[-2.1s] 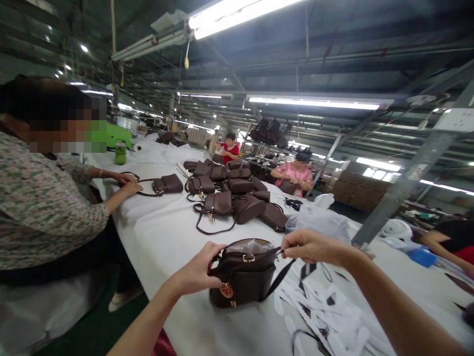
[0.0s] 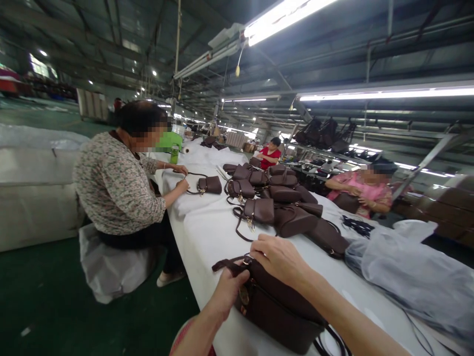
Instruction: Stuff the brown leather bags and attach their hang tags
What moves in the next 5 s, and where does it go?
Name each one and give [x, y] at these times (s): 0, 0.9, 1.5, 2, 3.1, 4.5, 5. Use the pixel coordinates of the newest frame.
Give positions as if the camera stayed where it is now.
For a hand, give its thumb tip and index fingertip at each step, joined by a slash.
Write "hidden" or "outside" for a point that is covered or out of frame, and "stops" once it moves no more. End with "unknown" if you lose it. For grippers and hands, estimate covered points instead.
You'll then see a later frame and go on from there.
brown leather bag with strap: [278, 309] [289, 322] [283, 318] [280, 316] [284, 320] [277, 312] [281, 311]
left hand: [254, 273]/[253, 263] [249, 278]/[249, 264] [239, 259]/[237, 253] [239, 256]/[237, 248] [243, 276]/[247, 277] [245, 259]/[240, 262] [238, 256]/[234, 262]
right hand: [253, 250]/[256, 259] [256, 263]/[257, 269] [260, 266]/[261, 277] [260, 263]/[261, 272] [257, 264]/[247, 261] [249, 258]/[247, 263] [247, 268]/[253, 275]

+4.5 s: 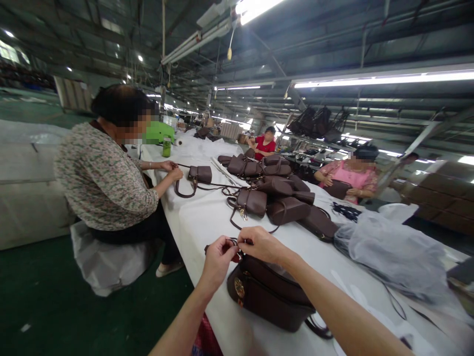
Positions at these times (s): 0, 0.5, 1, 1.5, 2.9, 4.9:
brown leather bag with strap: [270, 294] [273, 292] [277, 293] [276, 298] [274, 302] [287, 305]
black hang tag: hidden hidden [282, 255] [246, 236] [215, 263] [234, 314]
left hand: [239, 247]/[234, 250] [232, 245]/[228, 250] [229, 244]/[232, 248] [236, 244]/[236, 234] [212, 252]/[209, 228] [268, 249]/[264, 248]
right hand: [243, 246]/[241, 251] [241, 255]/[247, 261] [269, 255]/[262, 258] [246, 228]/[249, 229] [243, 281]/[232, 245] unknown

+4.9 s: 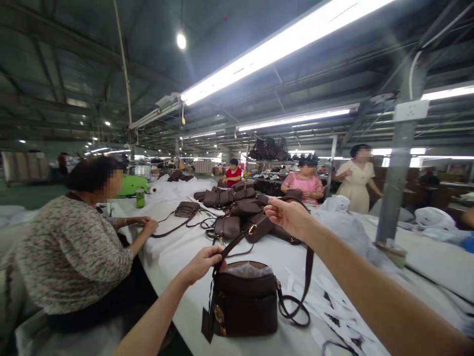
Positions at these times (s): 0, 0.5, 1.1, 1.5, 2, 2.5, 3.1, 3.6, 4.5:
brown leather bag with strap: [246, 301] [246, 309] [243, 299] [239, 299] [235, 303] [239, 301] [240, 297] [237, 309] [235, 302]
black hang tag: [207, 325] [205, 333] [200, 329] [197, 326] [194, 323] [199, 335] [204, 327] [199, 315] [198, 316]
left hand: [226, 261]/[226, 262] [238, 222]/[242, 240] [240, 238]/[237, 240] [200, 217]/[207, 223] [219, 213]/[220, 229] [244, 247]/[236, 248] [219, 240]/[210, 245] [210, 235]/[202, 241] [205, 222]/[198, 230]

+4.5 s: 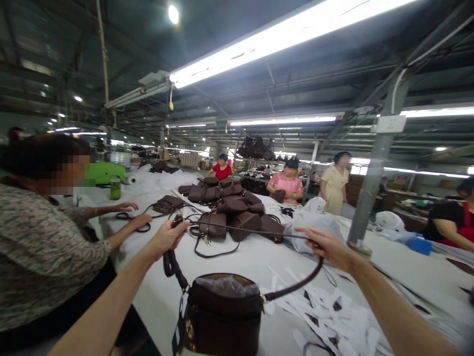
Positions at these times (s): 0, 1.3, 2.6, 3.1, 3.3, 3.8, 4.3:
brown leather bag with strap: [224, 315] [222, 308] [220, 313] [223, 305] [225, 302] [224, 304] [222, 305]
black hang tag: [179, 336] hidden [172, 334] [190, 321] [193, 320] [190, 321] [185, 323]
white wrapping strip: hidden hidden outside outside outside outside [318, 314]
left hand: [193, 222]/[184, 231] [212, 224]/[214, 233] [222, 270]/[220, 258] [224, 257]/[219, 258] [226, 253]/[220, 254] [227, 258]/[220, 256] [223, 252]/[217, 254]
right hand: [304, 231]/[298, 234] [222, 237]/[220, 241] [226, 247]/[219, 239] [270, 264]/[269, 260] [305, 337]/[304, 332] [303, 342]/[300, 344] [287, 280]/[289, 289]

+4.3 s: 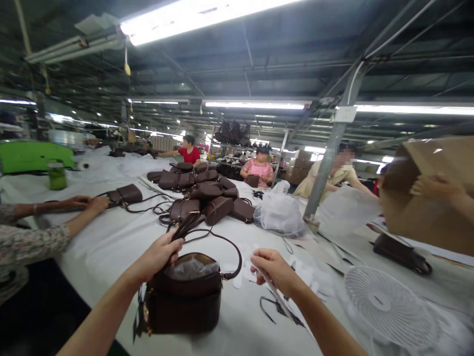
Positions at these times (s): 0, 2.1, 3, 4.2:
brown leather bag with strap: [183, 295] [202, 269] [191, 299] [191, 298]
white wrapping strip: [273, 289] [204, 239] [183, 243] [185, 249]
right hand: [250, 259]/[251, 265] [187, 258]/[184, 240] [191, 241]/[200, 246] [198, 235]/[197, 243]

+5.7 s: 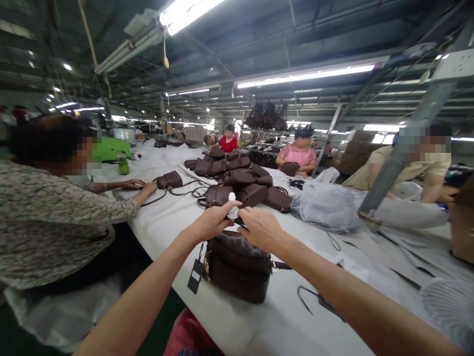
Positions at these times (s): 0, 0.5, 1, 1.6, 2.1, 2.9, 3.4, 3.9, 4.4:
brown leather bag with strap: [238, 268] [243, 268] [244, 262] [246, 268] [239, 264] [243, 266] [239, 261] [236, 256] [244, 258]
black hang tag: [196, 276] [196, 265] [201, 261] [203, 265] [198, 271] [196, 277] [196, 273] [195, 270] [203, 281]
white wrapping strip: [233, 209] [239, 221] [243, 222] [239, 234] [238, 244] hidden hidden hidden hidden
left hand: [230, 221]/[238, 205] [235, 264]/[239, 245] [231, 264]/[240, 264] [235, 262]/[240, 260] [256, 282]/[241, 265] [238, 270]/[241, 275] unknown
right hand: [240, 229]/[242, 222] [243, 232]/[247, 234] [243, 235]/[248, 238] [246, 245]/[245, 248] [249, 250]/[227, 242] [249, 256]/[234, 258] unknown

